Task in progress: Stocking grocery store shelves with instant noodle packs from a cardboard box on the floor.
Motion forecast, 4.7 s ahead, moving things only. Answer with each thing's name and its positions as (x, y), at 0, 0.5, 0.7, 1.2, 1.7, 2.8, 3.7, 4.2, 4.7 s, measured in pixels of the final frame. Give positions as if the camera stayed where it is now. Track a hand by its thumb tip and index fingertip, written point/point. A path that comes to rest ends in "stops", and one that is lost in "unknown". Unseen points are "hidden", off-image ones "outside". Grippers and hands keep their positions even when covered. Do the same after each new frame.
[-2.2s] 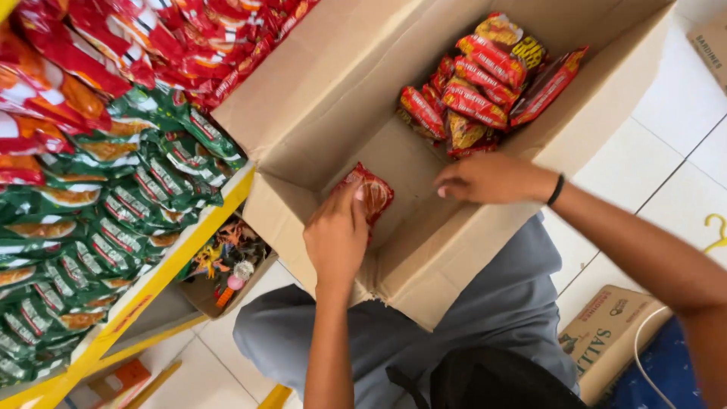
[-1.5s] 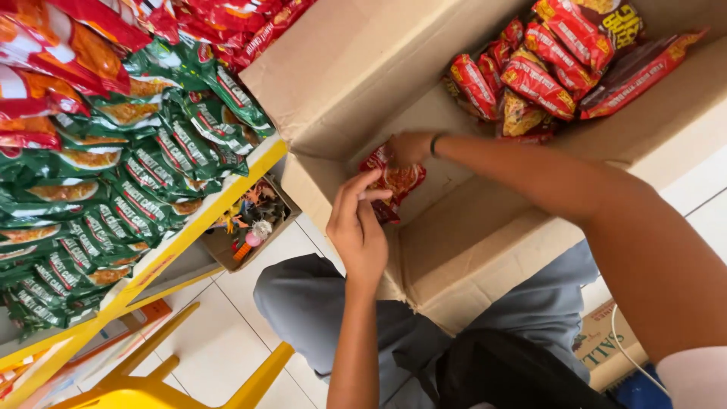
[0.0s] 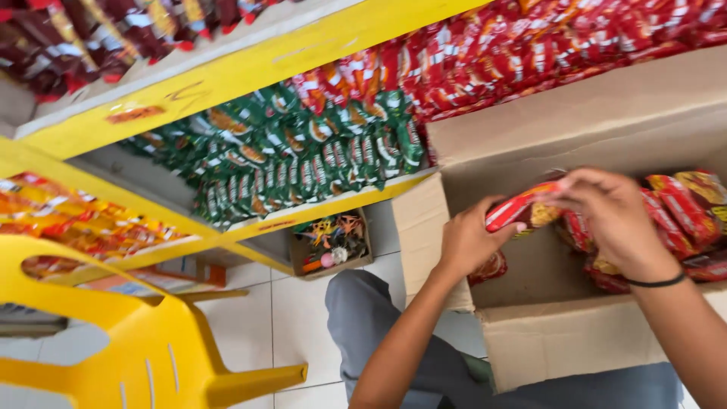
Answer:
red and maroon Xtra Big noodle pack: (527, 209) (528, 223) (527, 223) (536, 212) (536, 232) (510, 230) (573, 193) (676, 167) outside
left hand: (525, 229)/(504, 198) (512, 224)/(503, 200) (507, 216)/(497, 198) (507, 210)/(506, 201) (509, 217)/(507, 211) (483, 225)/(472, 223) (554, 203)/(537, 197) (644, 168)/(619, 160) outside/(708, 141)
right hand: (566, 187)/(557, 191) (543, 219)/(539, 211) (558, 202)/(550, 203) (593, 197)/(578, 214) (600, 216)/(594, 236) (531, 366)/(519, 356) (677, 385)/(652, 360) outside outside

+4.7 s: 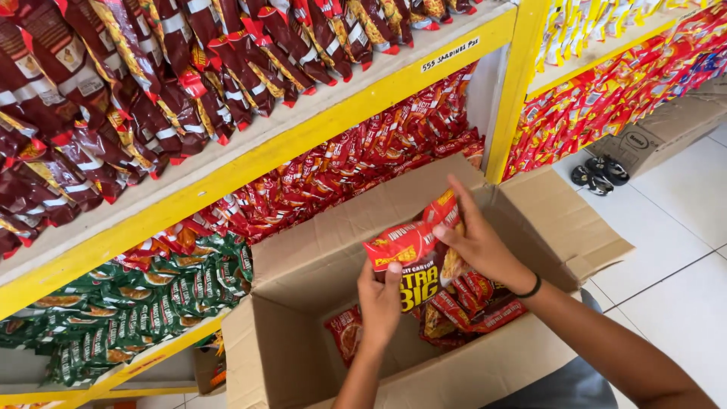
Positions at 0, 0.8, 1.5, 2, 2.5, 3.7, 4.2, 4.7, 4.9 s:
red and maroon Xtra Big noodle pack: (418, 257) (437, 240) (410, 232) (425, 221) (434, 97) outside outside outside outside
left hand: (393, 260)/(392, 243) (391, 234)/(383, 219) (376, 214)/(351, 197) (373, 218)/(371, 203) (356, 66)/(356, 46) outside outside outside outside
right hand: (439, 230)/(450, 180) (482, 223)/(463, 237) (433, 246)/(438, 202) (450, 229)/(442, 217) (456, 138)/(451, 102) outside outside outside outside

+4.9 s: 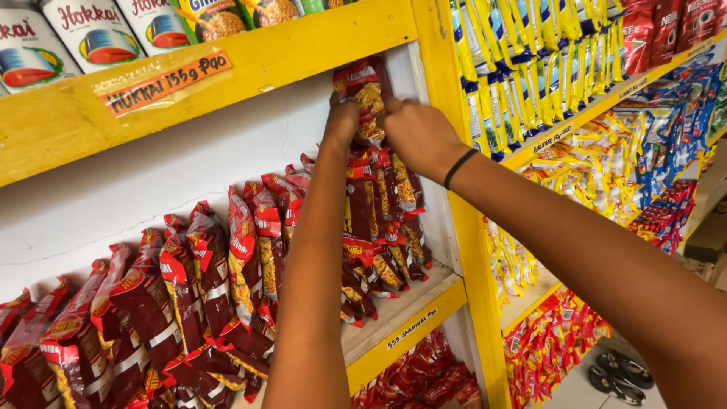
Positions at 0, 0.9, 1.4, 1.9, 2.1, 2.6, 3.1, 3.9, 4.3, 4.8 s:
red and maroon Xtra Big noodle pack: (363, 100) (360, 106) (372, 122) hidden hidden hidden hidden hidden hidden hidden
left hand: (353, 104)/(350, 93) (358, 100)/(364, 103) (357, 108)/(364, 110) (461, 387)/(462, 370) outside outside outside outside outside outside
right hand: (398, 136)/(387, 129) (398, 154)/(383, 150) (409, 152)/(391, 139) outside outside outside outside outside outside outside

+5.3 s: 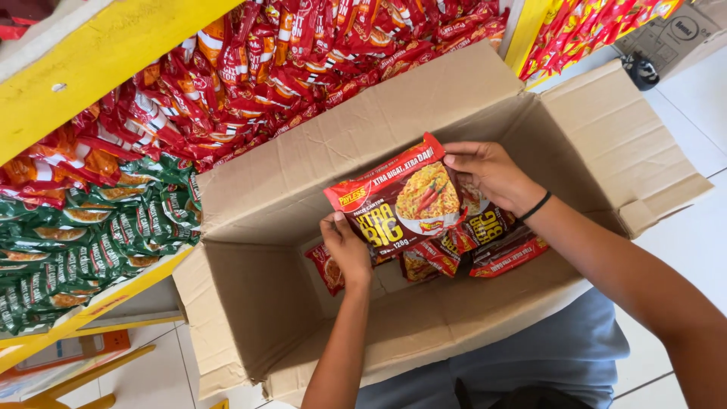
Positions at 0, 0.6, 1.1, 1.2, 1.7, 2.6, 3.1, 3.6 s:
red and maroon Xtra Big noodle pack: (398, 201) (405, 184) (394, 199) (381, 198) (378, 198) (492, 69) hidden hidden
left hand: (337, 215)/(344, 217) (374, 215)/(373, 221) (381, 217)/(379, 207) (369, 218)/(366, 206) (365, 222)/(358, 206) (390, 88)/(384, 43) unknown
right hand: (449, 160)/(440, 153) (442, 177)/(430, 155) (443, 176)/(426, 166) (451, 163)/(434, 162) (451, 180)/(450, 180) (519, 104)/(500, 57) unknown

